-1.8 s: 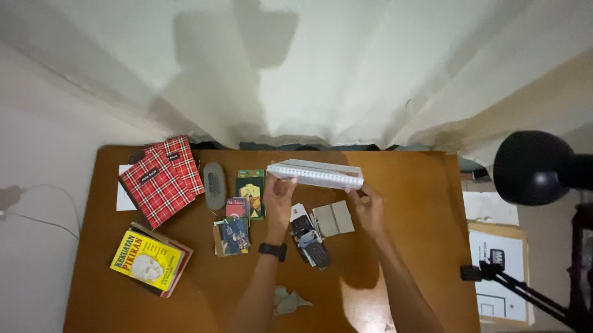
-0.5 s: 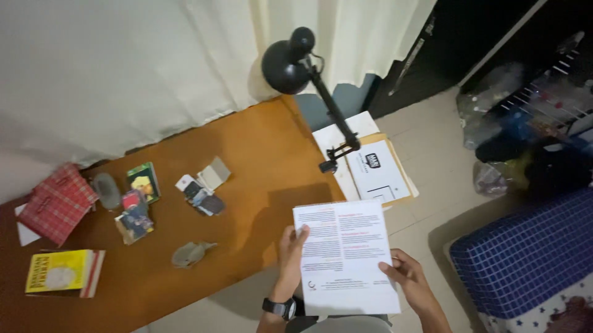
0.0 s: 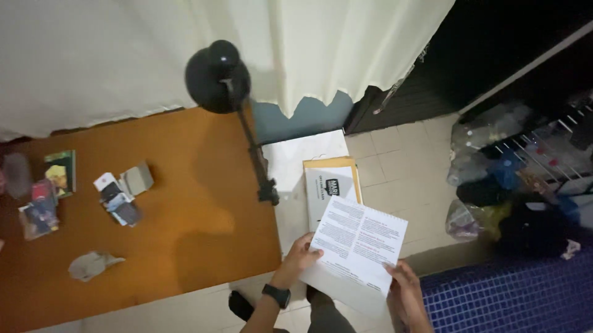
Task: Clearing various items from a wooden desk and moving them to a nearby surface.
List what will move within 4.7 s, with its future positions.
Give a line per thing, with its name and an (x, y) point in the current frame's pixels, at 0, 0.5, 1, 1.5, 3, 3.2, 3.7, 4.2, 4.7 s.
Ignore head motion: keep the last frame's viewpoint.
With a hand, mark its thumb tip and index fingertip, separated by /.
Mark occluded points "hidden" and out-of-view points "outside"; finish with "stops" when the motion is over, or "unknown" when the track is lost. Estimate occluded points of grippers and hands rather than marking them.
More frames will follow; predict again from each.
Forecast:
white spiral-bound printed booklet: (356, 254) (325, 177) (294, 149) (290, 149) stops
white MARI booklet and manila envelope stack: (333, 192) (333, 192) (333, 192) (333, 192) (345, 195) (345, 195) (344, 203) stops
left hand: (323, 251)/(327, 239) (316, 213)/(309, 200) (319, 212)/(313, 202) (324, 216)/(319, 206) (341, 218)/(321, 204) (335, 219)/(316, 206) (328, 246)/(325, 236) outside/(162, 323) outside
right hand: (388, 266)/(386, 264) (342, 197)/(341, 194) (305, 166)/(306, 164) (300, 172)/(303, 161) (363, 203)/(376, 188) (364, 205)/(379, 191) (334, 240)/(335, 231) (200, 311)/(203, 301) (109, 318)/(101, 310)

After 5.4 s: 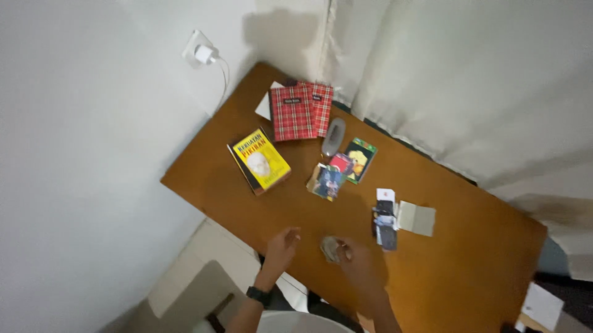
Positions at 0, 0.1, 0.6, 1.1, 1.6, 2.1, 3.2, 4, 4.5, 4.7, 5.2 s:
yellow Kekuatan Pikiran book: (260, 159) (260, 159) (263, 165) (265, 176) (282, 211) outside outside outside stops
left hand: (297, 237)/(297, 230) (284, 222)/(284, 214) (261, 191)/(249, 176) (261, 196)/(256, 179) (269, 219)/(270, 221) outside outside outside outside outside outside
right hand: (339, 247)/(339, 239) (322, 231)/(321, 224) (267, 174)/(285, 162) (271, 193)/(287, 180) (287, 231)/(294, 223) outside outside outside outside outside outside

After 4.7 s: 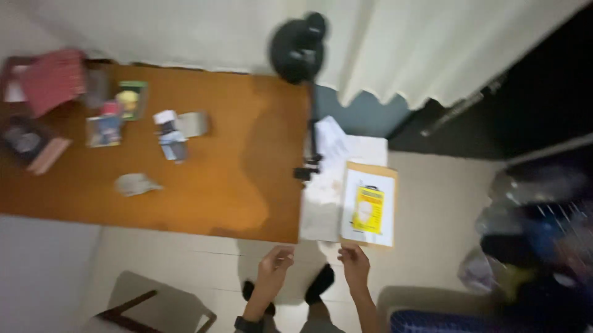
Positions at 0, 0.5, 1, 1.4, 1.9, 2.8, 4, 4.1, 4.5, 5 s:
black Three Days of Happiness book: (25, 141) (25, 141) (25, 141) (25, 141) (16, 158) (36, 180) (281, 289) (288, 286) (332, 261) (366, 222)
left hand: (291, 256)/(291, 251) (124, 293)/(131, 285) (43, 273)/(52, 266) (2, 220)/(10, 220) outside outside (241, 306)/(250, 288) (251, 302)/(259, 284) (291, 264)/(298, 257) (302, 228)/(308, 222)
right hand: (345, 250)/(343, 246) (169, 273)/(170, 270) (97, 238)/(98, 235) (38, 189)/(40, 185) outside/(7, 145) (19, 183)/(34, 177) outside/(279, 326) outside/(288, 323) (331, 300)/(340, 290) (376, 243)/(381, 234)

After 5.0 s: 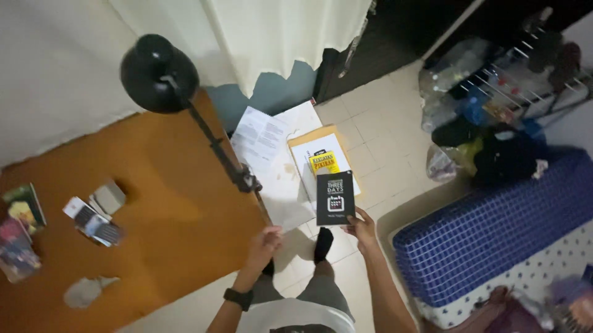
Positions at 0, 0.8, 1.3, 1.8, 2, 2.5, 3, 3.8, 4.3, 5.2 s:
black Three Days of Happiness book: (335, 198) (326, 180) (341, 172) stops
left hand: (277, 239)/(280, 230) (292, 244)/(292, 236) (270, 275)/(267, 264) outside outside outside outside outside outside outside
right hand: (349, 216)/(350, 206) (341, 199)/(345, 189) (316, 233)/(312, 230) outside outside outside outside outside outside outside

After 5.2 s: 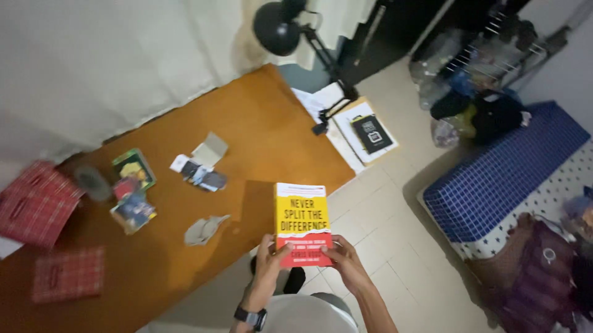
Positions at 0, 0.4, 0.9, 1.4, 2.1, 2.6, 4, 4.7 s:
Never Split the Difference book: (303, 225) (370, 188) (389, 143) (370, 122) (357, 137) (366, 130) stops
left hand: (290, 244)/(285, 242) (349, 204)/(346, 200) (344, 159)/(346, 150) (337, 146)/(338, 146) (355, 158)/(352, 157) (334, 186)/(331, 183) (86, 308)/(92, 302) (53, 289)/(56, 288)
right hand: (322, 247)/(321, 242) (391, 206)/(388, 202) (404, 155)/(404, 153) (385, 128)/(384, 125) (375, 148)/(378, 145) (372, 149)/(369, 147) (123, 251)/(114, 253) (68, 258)/(69, 238)

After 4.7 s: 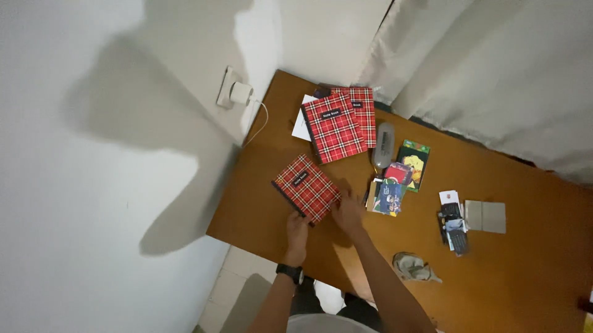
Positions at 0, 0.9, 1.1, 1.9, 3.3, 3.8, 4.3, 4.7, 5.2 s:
red plaid notebook: (307, 189) (307, 203) (336, 232) outside outside (588, 303) (588, 303) (588, 303) hidden
left hand: (308, 215)/(301, 209) (304, 221)/(300, 214) (336, 257)/(335, 252) outside outside outside outside outside outside
right hand: (332, 202)/(342, 188) (342, 215)/(347, 205) (369, 255)/(366, 247) outside outside outside outside outside (449, 328)/(441, 317)

